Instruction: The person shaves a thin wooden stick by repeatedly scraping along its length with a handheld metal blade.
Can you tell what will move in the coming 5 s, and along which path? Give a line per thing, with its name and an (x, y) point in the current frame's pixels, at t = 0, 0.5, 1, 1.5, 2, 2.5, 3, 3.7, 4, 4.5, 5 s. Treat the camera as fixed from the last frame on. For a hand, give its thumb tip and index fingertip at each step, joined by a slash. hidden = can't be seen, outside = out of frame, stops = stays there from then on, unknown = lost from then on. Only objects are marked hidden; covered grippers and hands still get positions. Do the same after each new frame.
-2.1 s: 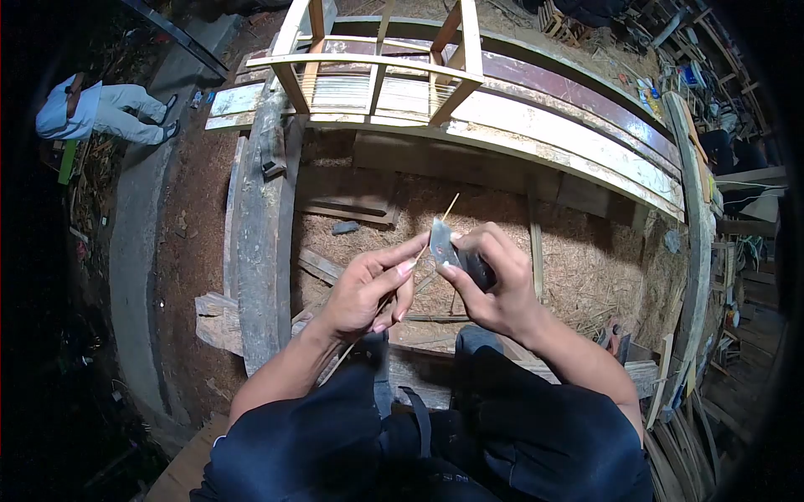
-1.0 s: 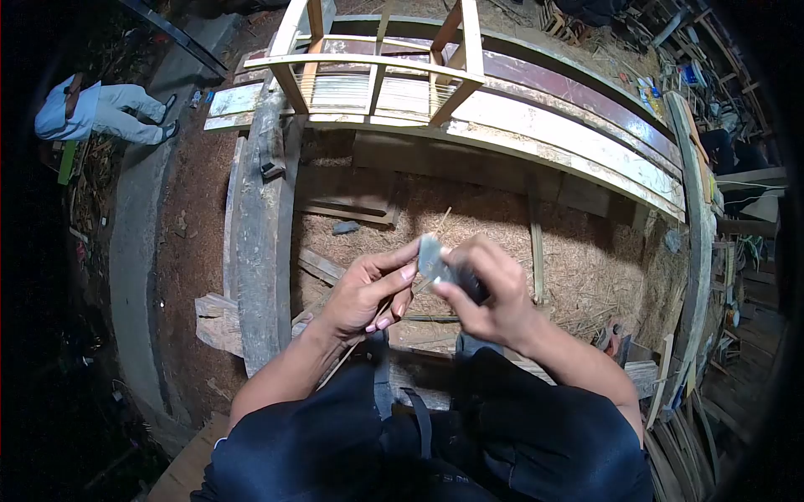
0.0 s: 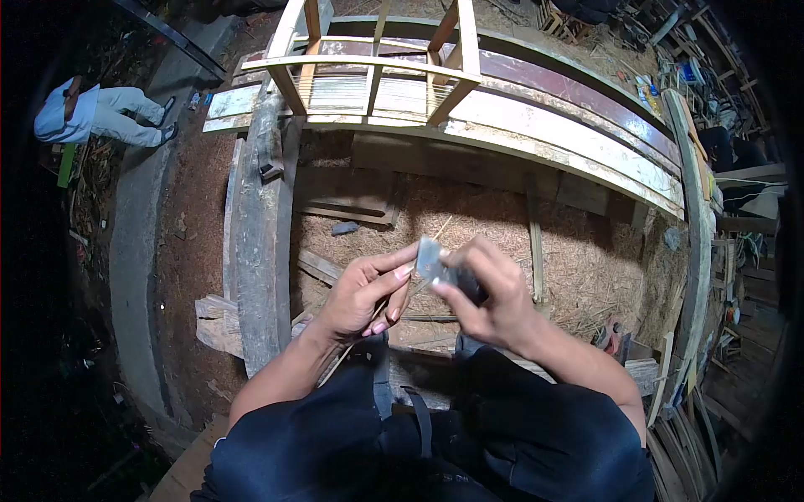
thin wooden stick: (388, 300) (388, 304) (388, 301) (389, 300) (391, 304) (411, 299) (430, 277) (421, 278) (435, 264) (423, 271) (423, 270)
metal cleaver knife with dark handle: (464, 281) (463, 283) (467, 277) (463, 281) (509, 268) (510, 260) (531, 249) (451, 291) (438, 294) (449, 278) (456, 264)
left hand: (402, 269)/(424, 242) (407, 271)/(425, 242) (409, 272)/(424, 240) (405, 268)/(426, 243) (412, 270)/(435, 252) (427, 282)/(445, 279) (425, 285)/(442, 281) (418, 279)/(435, 255) stops
right hand: (438, 288)/(449, 262) (436, 293)/(446, 267) (438, 286)/(452, 258) (434, 292)/(444, 266) (494, 214)/(496, 202) (482, 222)/(488, 220) (515, 202)/(519, 195) (437, 284)/(433, 231) (418, 305)/(412, 249) (434, 276)/(432, 229) (437, 269)/(434, 221)

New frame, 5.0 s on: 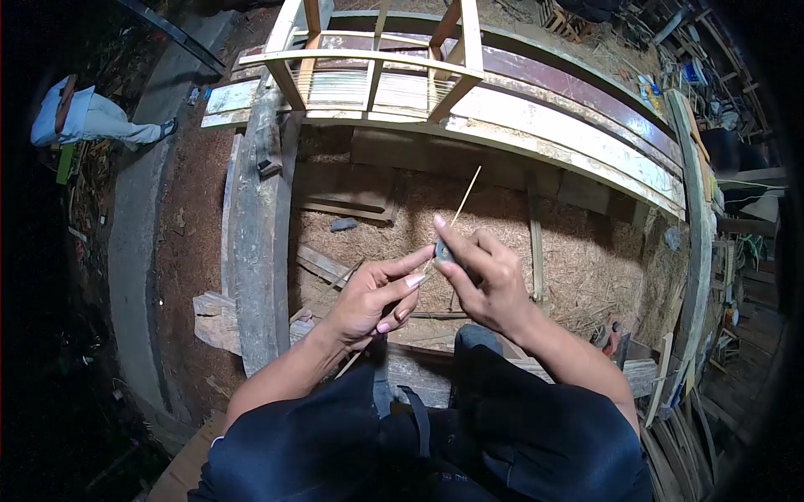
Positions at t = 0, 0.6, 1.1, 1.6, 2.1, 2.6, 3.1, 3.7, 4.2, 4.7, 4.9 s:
thin wooden stick: (423, 270) (422, 271) (422, 268) (424, 272) (413, 264) (411, 260) (409, 257) (409, 260) (408, 261) (420, 250) (423, 249)
metal cleaver knife with dark handle: (457, 265) (448, 286) (459, 263) (467, 247) (527, 269) (526, 268) (525, 269) (503, 285) (507, 263) (423, 271) (423, 276)
left hand: (417, 277)/(435, 252) (418, 281)/(437, 262) (416, 272)/(433, 247) (421, 274)/(438, 269) (412, 272)/(425, 243) (410, 268)/(421, 240) (406, 265)/(416, 237) (406, 269)/(418, 239) (406, 268)/(418, 240) (404, 276)/(418, 244) (402, 278)/(420, 265)
right hand: (437, 269)/(435, 220) (433, 288)/(425, 241) (443, 259)/(443, 212) (448, 249)/(446, 201) (552, 188)/(510, 178) (551, 203)/(499, 202) (541, 211)/(508, 209) (512, 269)/(487, 261) (530, 277)/(493, 293) (444, 297)/(427, 260) (449, 296)/(434, 257)

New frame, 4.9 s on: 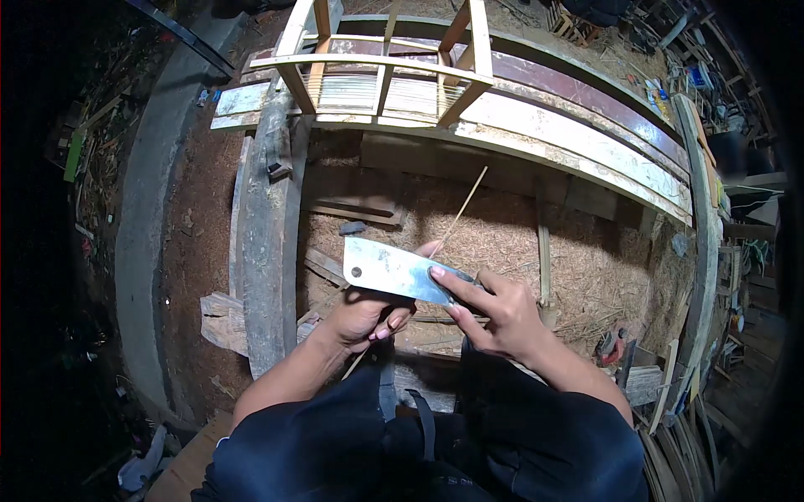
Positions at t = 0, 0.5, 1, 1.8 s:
left hand: (411, 283)/(429, 270) (412, 270)/(424, 242) (411, 265)/(428, 248) (403, 270)/(425, 257)

